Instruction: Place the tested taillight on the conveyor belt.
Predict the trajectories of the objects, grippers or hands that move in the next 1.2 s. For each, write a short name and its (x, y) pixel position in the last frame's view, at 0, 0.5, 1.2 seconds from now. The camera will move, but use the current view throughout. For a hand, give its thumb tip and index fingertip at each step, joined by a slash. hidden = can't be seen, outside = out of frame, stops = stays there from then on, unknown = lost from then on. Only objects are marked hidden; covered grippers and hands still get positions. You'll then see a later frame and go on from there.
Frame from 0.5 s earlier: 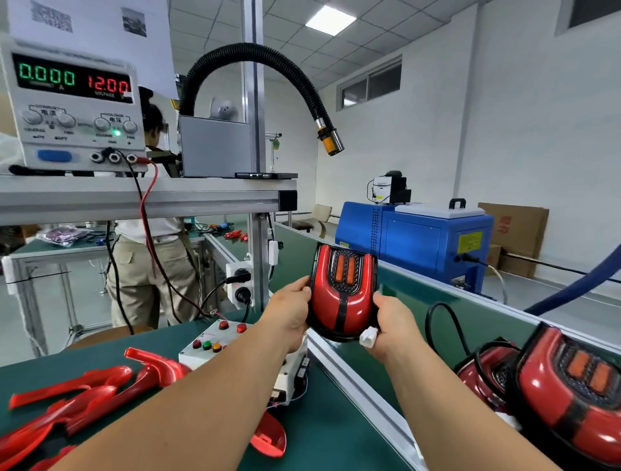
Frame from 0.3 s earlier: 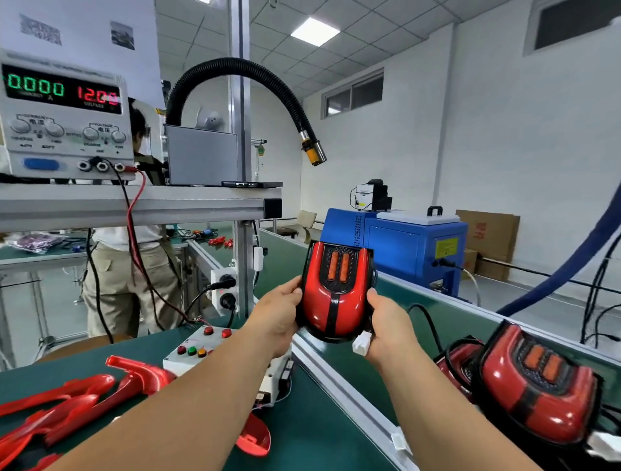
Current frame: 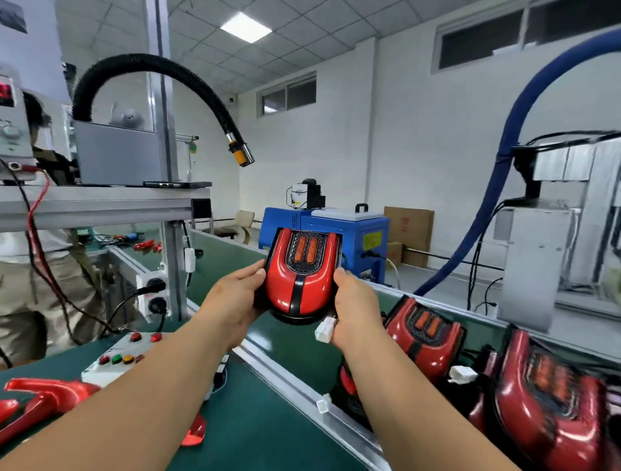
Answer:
red and black taillight: (302, 275) (430, 304) (455, 327)
left hand: (262, 275)/(273, 262) (383, 278)/(389, 274) (404, 302)/(421, 307)
right hand: (332, 270)/(324, 268) (464, 333)/(453, 320) (482, 350)/(472, 323)

